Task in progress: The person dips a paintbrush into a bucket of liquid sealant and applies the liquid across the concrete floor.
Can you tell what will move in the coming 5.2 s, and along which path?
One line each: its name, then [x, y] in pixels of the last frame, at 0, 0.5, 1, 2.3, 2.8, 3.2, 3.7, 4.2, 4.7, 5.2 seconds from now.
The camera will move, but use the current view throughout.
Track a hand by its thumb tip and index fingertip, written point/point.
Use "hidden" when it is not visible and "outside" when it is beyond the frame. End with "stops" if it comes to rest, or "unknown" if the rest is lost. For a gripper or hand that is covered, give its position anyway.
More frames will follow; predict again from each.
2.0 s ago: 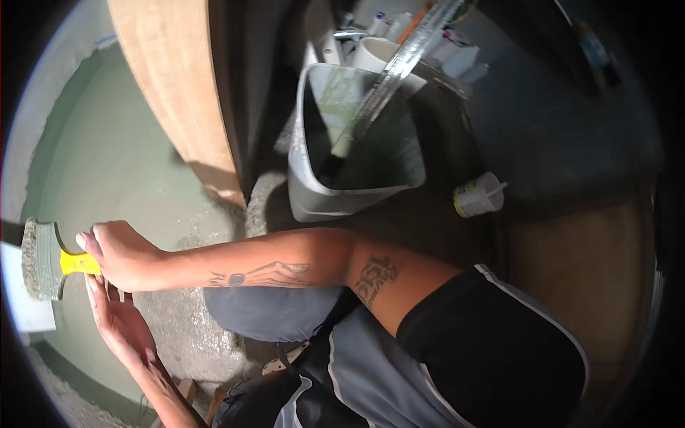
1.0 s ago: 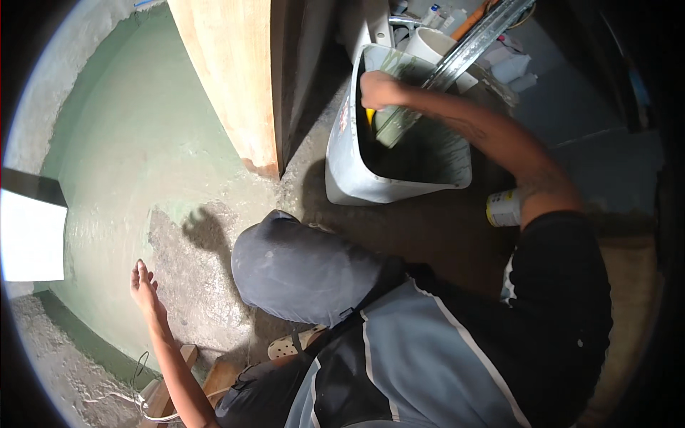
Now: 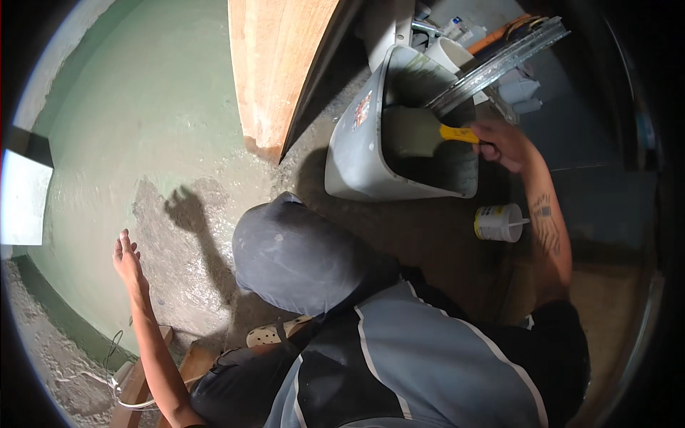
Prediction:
wide paintbrush with yellow and black handle: [439, 132] [481, 132] [499, 134] [482, 119] [215, 187] [216, 161] [145, 191] [205, 240] [182, 200] [231, 230]
left hand: [122, 234]/[125, 231] [122, 237]/[126, 234] [120, 242]/[126, 238] [123, 248]/[127, 245] [149, 269]/[147, 274] [144, 365]/[130, 359] [172, 346]/[160, 345] [167, 349]/[156, 346] [173, 352]/[160, 348] [174, 356]/[160, 352]
right hand: [473, 126]/[464, 130] [510, 148]/[500, 150] [517, 162]/[497, 155] [496, 159]/[468, 152] [232, 183]/[234, 187] [212, 156]/[218, 147] [147, 180]/[148, 176] [207, 224]/[209, 220] [189, 191]/[191, 187] [230, 220]/[231, 216]

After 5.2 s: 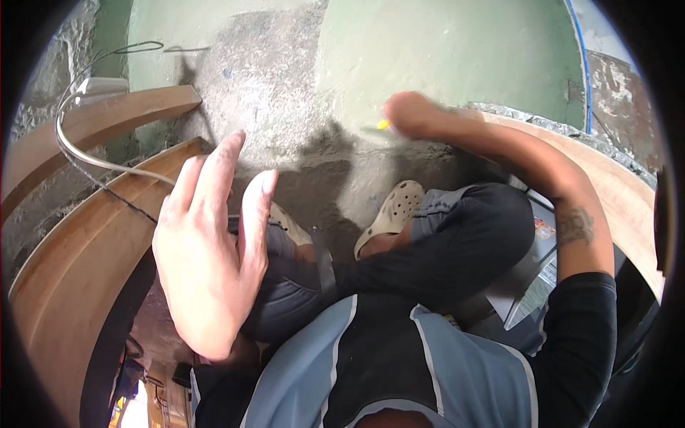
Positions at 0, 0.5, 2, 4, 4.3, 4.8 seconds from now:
wide paintbrush with yellow and black handle: [379, 127] [392, 108] [255, 34] hidden [518, 276] [526, 312]
left hand: [262, 179]/[239, 143] [249, 180]/[228, 146] [260, 168]/[227, 131] [267, 136]/[233, 120] [283, 130]/[247, 113] [295, 131]/[259, 115]
right hand: [392, 123]/[395, 123] [397, 102]/[398, 94] [267, 23]/[272, 13] [492, 246]/[492, 246] [527, 289]/[524, 292] [525, 329]/[527, 325]

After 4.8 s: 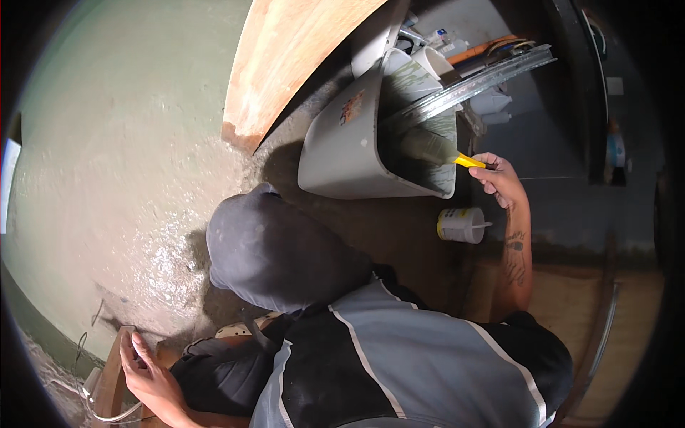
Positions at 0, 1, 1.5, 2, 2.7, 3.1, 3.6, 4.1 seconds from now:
wide paintbrush with yellow and black handle: [455, 157] [469, 143] [478, 136] [470, 135] [142, 148] [100, 307] [86, 259] [124, 304]
left hand: [133, 336]/[130, 335] [135, 341]/[129, 338] [137, 342]/[130, 341] [137, 340]/[128, 338] [180, 360]/[159, 357] [172, 370]/[154, 368] [157, 372]/[143, 367] [158, 367]/[142, 360]
right hand: [473, 170]/[473, 162] [489, 167]/[472, 164] [488, 165]/[471, 157] [478, 169]/[472, 164] [185, 140]/[194, 160] [99, 298]/[108, 293] [80, 250]/[79, 242] [141, 308]/[142, 304]

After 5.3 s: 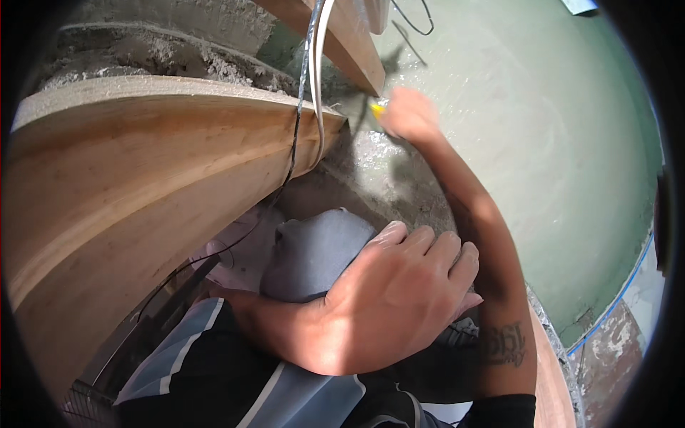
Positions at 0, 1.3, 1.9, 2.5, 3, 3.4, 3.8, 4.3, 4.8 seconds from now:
wide paintbrush with yellow and black handle: [376, 108] [439, 91] [343, 98] [431, 29] [393, 28] [383, 36] [371, 44] [402, 100] [439, 133]
left hand: [462, 301]/[462, 252] [453, 309]/[463, 256] [455, 304]/[463, 249] [444, 307]/[457, 245] [444, 300]/[460, 239] [431, 300]/[442, 235] [442, 297]/[452, 233] [446, 306]/[461, 250] [447, 299]/[460, 261]
right hand: [391, 115]/[399, 115] [455, 99]/[463, 105] [361, 112]/[367, 111] [448, 39]/[445, 42] [388, 19]/[399, 23] [367, 29]/[375, 34] [378, 20]/[391, 24] [407, 123]/[420, 126] [454, 133]/[466, 136]

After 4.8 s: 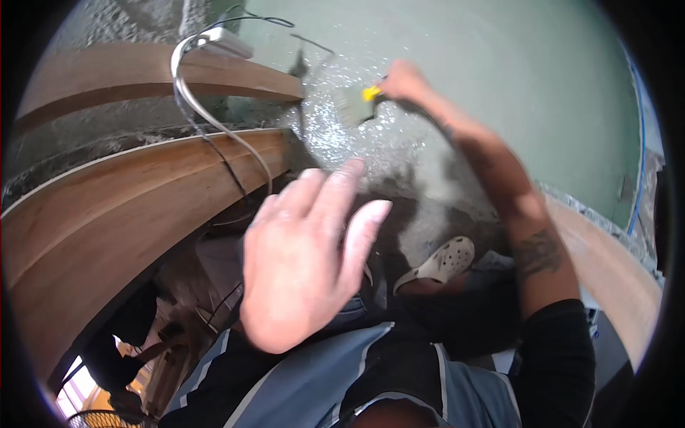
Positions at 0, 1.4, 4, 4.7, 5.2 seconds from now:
wide paintbrush with yellow and black handle: [367, 95] [578, 320] [525, 220] [436, 126] [461, 177]
left hand: [368, 208]/[358, 168] [421, 150]/[385, 125] [540, 55]/[505, 50] [430, 142]/[417, 144] [457, 173]/[443, 169]
right hand: [377, 87]/[393, 83] [571, 368]/[572, 355] [536, 267]/[522, 258] [421, 233]/[430, 213] [421, 241]/[436, 220]

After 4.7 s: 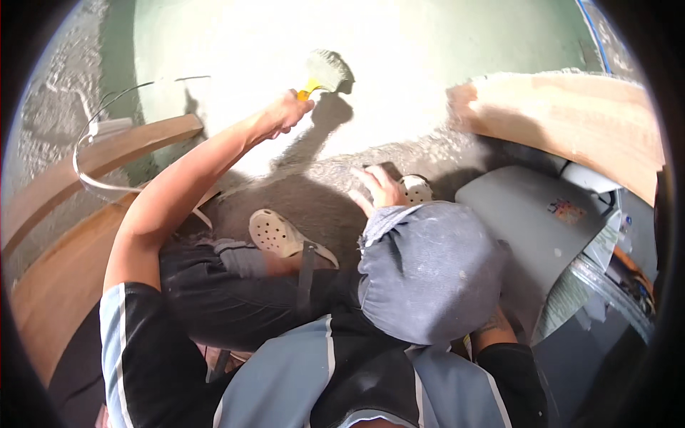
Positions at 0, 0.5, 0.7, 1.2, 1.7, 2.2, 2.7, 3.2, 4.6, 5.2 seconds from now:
wide paintbrush with yellow and black handle: [314, 83] [377, 118] [276, 110] [315, 77] [260, 125] [226, 163] [354, 127] [223, 171] [232, 102] [247, 35]
left hand: [315, 102]/[306, 110] [367, 115]/[355, 119] [276, 103]/[267, 104] [303, 75]/[291, 80] [250, 131]/[242, 135] [215, 165]/[209, 163] [347, 129]/[335, 118] [212, 162]/[211, 157] [223, 108]/[220, 108] [250, 36]/[237, 40]
right hand: [353, 193]/[352, 169] [360, 202]/[365, 172] [360, 199]/[367, 171] [365, 206]/[371, 176] [363, 204]/[367, 172] [364, 204]/[367, 171] [363, 202]/[367, 170] [364, 203]/[367, 170] [362, 205]/[367, 171] [358, 208]/[365, 174]

